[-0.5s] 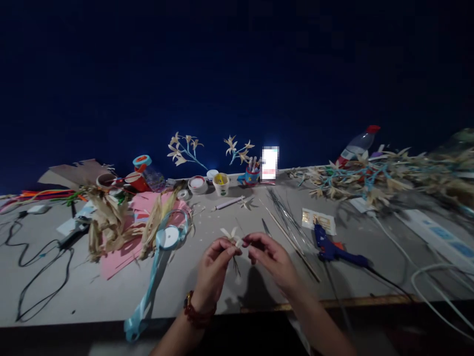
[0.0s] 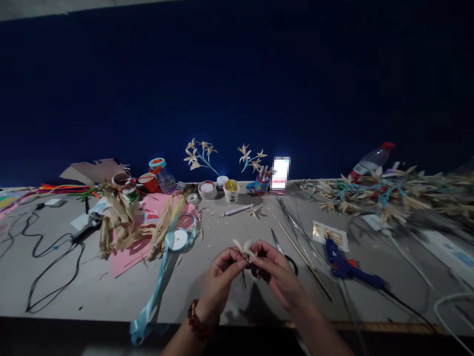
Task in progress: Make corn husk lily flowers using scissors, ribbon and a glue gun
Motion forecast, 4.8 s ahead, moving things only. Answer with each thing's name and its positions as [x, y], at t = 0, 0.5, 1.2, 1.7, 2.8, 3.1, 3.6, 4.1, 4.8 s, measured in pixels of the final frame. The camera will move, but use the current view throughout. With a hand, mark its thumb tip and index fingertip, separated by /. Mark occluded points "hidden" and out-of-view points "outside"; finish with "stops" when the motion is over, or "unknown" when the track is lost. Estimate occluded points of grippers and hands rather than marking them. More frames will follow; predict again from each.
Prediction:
corn husk lily flower: [245, 253] [245, 257] [249, 252] [250, 253] [253, 256] [256, 260] [256, 258] [257, 259] [260, 263]
left hand: [245, 263]/[242, 265] [244, 261]/[242, 265] [249, 257]/[248, 266] [249, 258]/[249, 268] [248, 260]/[250, 266] [249, 266]/[253, 269] [250, 267]/[254, 270] [250, 267]/[254, 272] [251, 267]/[254, 274]
right hand: [251, 257]/[254, 258] [251, 266]/[251, 266] [258, 250]/[256, 251] [258, 250]/[255, 250] [258, 262]/[260, 258] [256, 264]/[260, 265] [257, 264]/[259, 266] [258, 262]/[261, 265] [259, 266]/[263, 266]

